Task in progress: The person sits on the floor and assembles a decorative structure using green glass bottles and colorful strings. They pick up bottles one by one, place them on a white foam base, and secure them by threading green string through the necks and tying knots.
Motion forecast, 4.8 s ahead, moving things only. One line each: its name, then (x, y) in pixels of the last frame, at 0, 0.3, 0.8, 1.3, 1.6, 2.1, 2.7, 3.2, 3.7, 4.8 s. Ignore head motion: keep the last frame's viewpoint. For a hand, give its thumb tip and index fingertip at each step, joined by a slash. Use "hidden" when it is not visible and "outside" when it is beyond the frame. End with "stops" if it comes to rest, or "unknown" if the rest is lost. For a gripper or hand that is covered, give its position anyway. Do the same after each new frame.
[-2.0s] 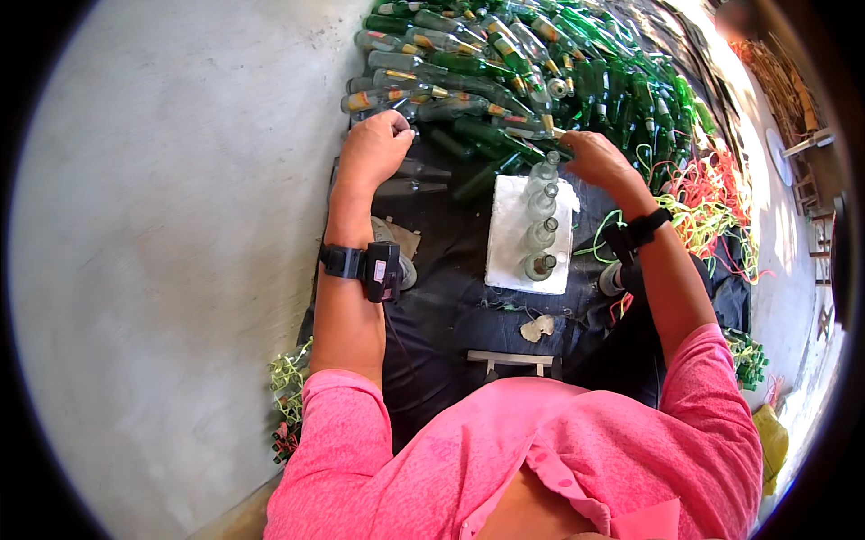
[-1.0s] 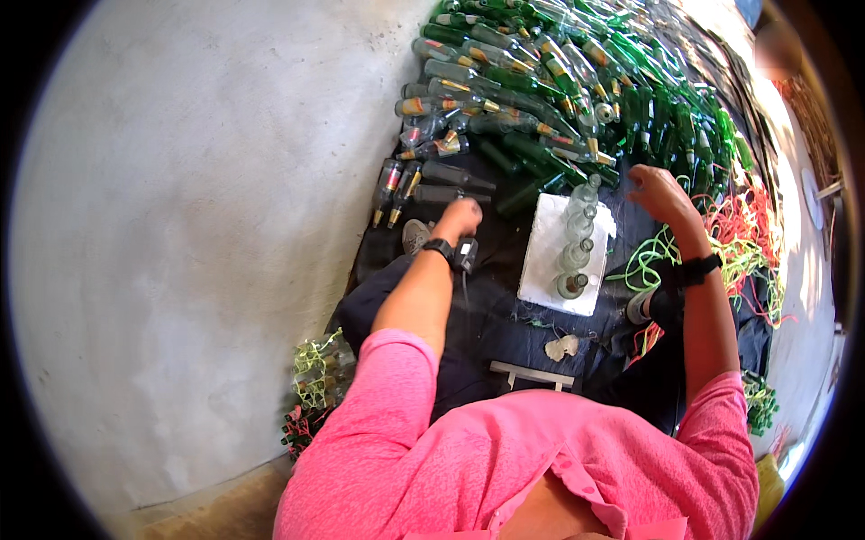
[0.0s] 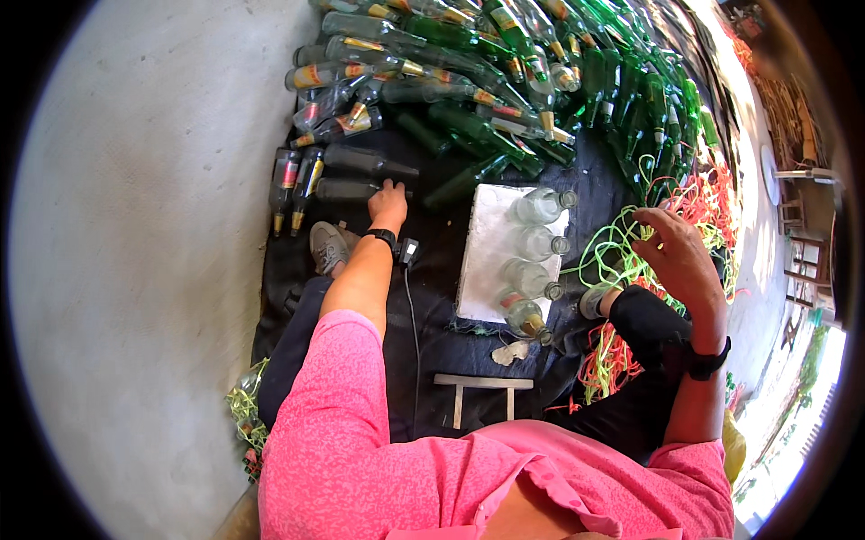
clear unlabeled glass bottle: (351, 192) (349, 199) (389, 234) (566, 433) (549, 392) (533, 360) (530, 344) (521, 326) (511, 313) (500, 300)
left hand: (396, 195)/(399, 188) (393, 190)/(393, 188) (374, 156)/(350, 146) (499, 278)/(479, 255) (510, 297)/(493, 279) (503, 301)/(491, 283) (509, 302)/(499, 283) (504, 302)/(498, 283) (494, 304)/(488, 278) (449, 277)/(449, 268)
right hand: (640, 247)/(641, 219) (643, 247)/(646, 220) (644, 233)/(649, 214) (649, 232)/(651, 213) (642, 231)/(646, 208) (633, 234)/(638, 213) (632, 239)/(636, 219) (626, 244)/(629, 221) (624, 250)/(625, 227) (639, 219)/(671, 153)

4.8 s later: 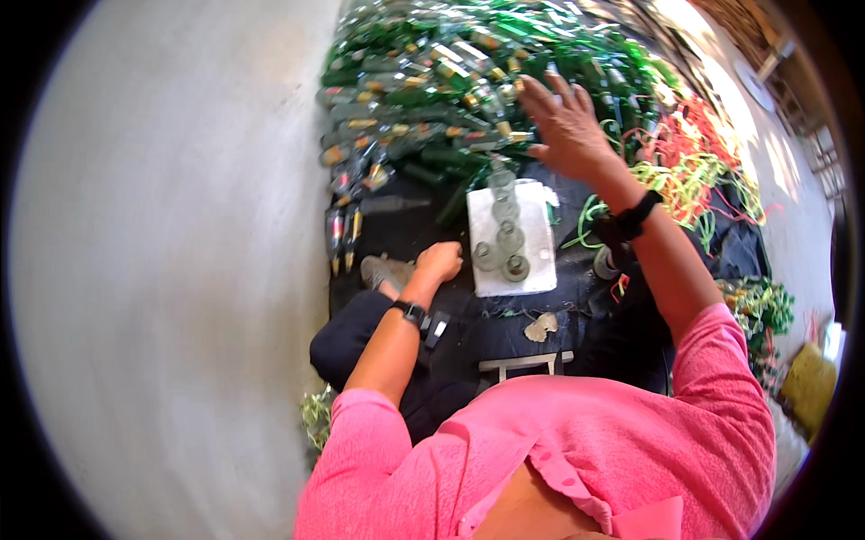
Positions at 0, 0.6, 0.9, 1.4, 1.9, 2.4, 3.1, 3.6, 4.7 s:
clear unlabeled glass bottle: (387, 204) (387, 204) (387, 204) (387, 204) (387, 204) (374, 207) (419, 188) (454, 208) (480, 220)
left hand: (457, 260)/(458, 256) (431, 244)/(434, 237) (425, 236)/(424, 221) (426, 227)/(423, 211) (425, 211)/(426, 203) (404, 196)/(402, 195) (406, 172)/(391, 165) (450, 191)/(436, 182) (478, 214)/(463, 207)
right hand: (539, 148)/(524, 93) (505, 149)/(500, 95) (509, 155)/(498, 110) (534, 158)/(515, 114) (549, 152)/(531, 114) (545, 160)/(534, 126) (529, 147)/(528, 122) (534, 144)/(534, 122) (528, 154)/(529, 137)

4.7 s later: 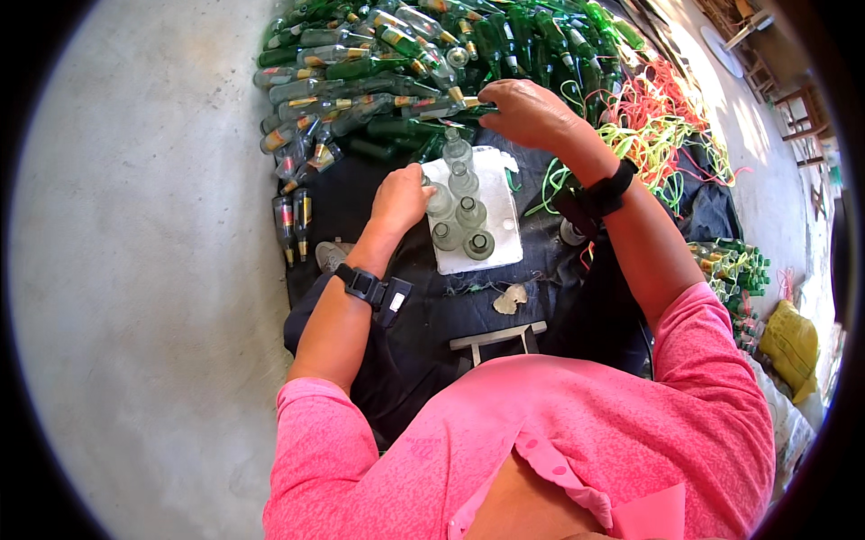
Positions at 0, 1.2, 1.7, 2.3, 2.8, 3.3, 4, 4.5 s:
left hand: (433, 190)/(416, 184) (435, 198)/(427, 190) (434, 197)/(429, 187) (435, 197)/(423, 185) (431, 193)/(418, 186) (336, 195)/(330, 192) (313, 223)/(313, 228) (310, 239)/(307, 243)
right hand: (488, 122)/(487, 103) (486, 128)/(490, 115) (490, 153)/(487, 135) (488, 158)/(485, 139) (496, 155)/(492, 142) (501, 157)/(493, 139) (504, 155)/(505, 142) (517, 157)/(512, 141)

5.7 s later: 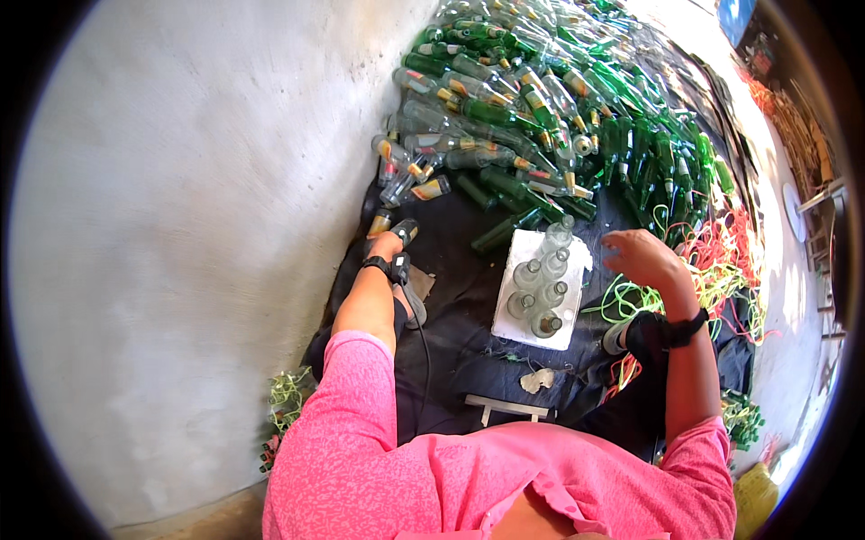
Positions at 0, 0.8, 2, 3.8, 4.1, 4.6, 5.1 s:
clear labeled bottle with gold foil neck: (403, 232) (488, 221) (534, 238) (539, 247) stops
left hand: (396, 242)/(392, 241) (466, 217)/(444, 226) (522, 234)/(508, 230) (534, 237)/(531, 230) (526, 236)/(536, 221) (494, 244)/(505, 237) (463, 247)/(467, 236)

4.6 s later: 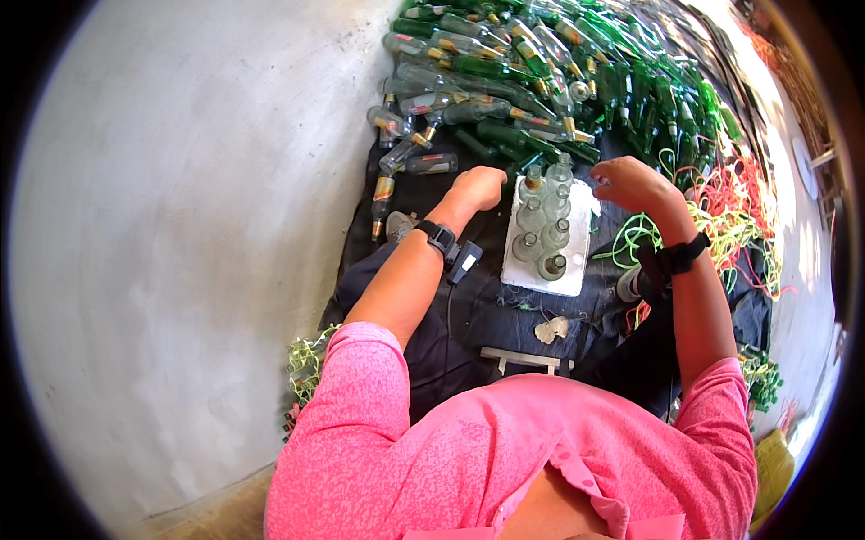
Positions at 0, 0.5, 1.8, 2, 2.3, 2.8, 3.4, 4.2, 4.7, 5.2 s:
clear bottle with red and yellow label: (392, 123) (392, 123) (392, 123) (392, 123) (392, 123) (391, 129) (428, 56) (599, 158) (632, 203) (619, 214)
left hand: (492, 190)/(503, 183) (462, 197)/(466, 187) (435, 171)/(431, 164) (432, 154)/(429, 152) (434, 142)/(432, 145) (429, 135)/(431, 142) (458, 86)/(457, 95) (537, 158)/(540, 157) (493, 144)/(493, 145) (486, 140)/(486, 142)
right hand: (600, 193)/(599, 181) (599, 191)/(600, 181) (611, 198)/(608, 182) (612, 199)/(611, 183) (616, 202)/(614, 186) (611, 203)/(611, 190) (599, 188)/(594, 166) (595, 175)/(597, 163) (599, 151)/(618, 161) (592, 190)/(607, 182)

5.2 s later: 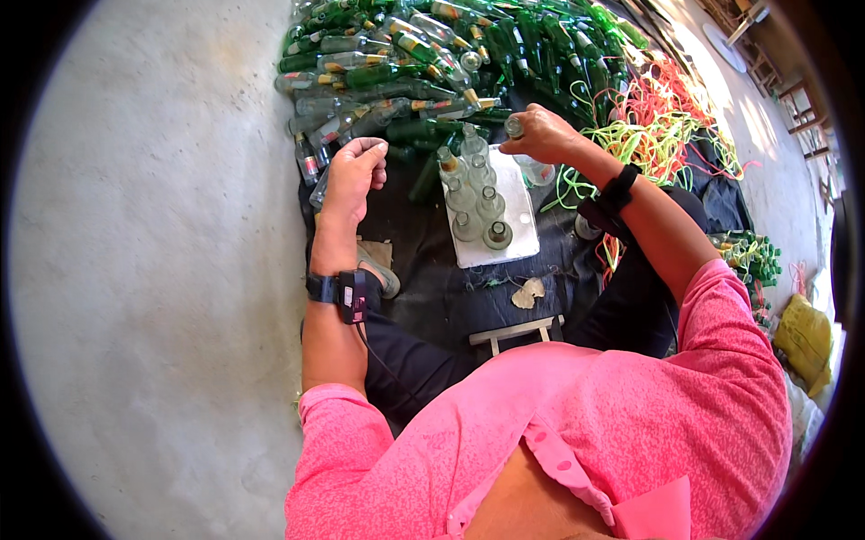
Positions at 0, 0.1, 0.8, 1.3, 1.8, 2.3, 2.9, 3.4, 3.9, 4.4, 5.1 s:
clear bottle with red and yellow label: (532, 161) (535, 163) (531, 201) (523, 210) (525, 213) (526, 214) (522, 211) (521, 212) (520, 212) (522, 213) (504, 211)
left hand: (384, 144)/(384, 146) (384, 144)/(385, 146) (388, 147)/(389, 148) (392, 149)/(393, 150) (397, 152)/(399, 153) (403, 155)/(404, 156) (404, 156)/(404, 157) (406, 158)/(406, 157) (405, 159)/(405, 159) (363, 160)/(364, 158) (315, 225)/(317, 229)
right hand: (504, 149)/(518, 135) (512, 156)/(522, 140) (518, 194)/(525, 187) (517, 205)/(513, 194) (528, 222)/(515, 207) (527, 210)/(521, 205) (523, 209)/(518, 201) (520, 217)/(514, 203) (520, 217)/(513, 204) (518, 221)/(513, 204) (524, 218)/(523, 206)

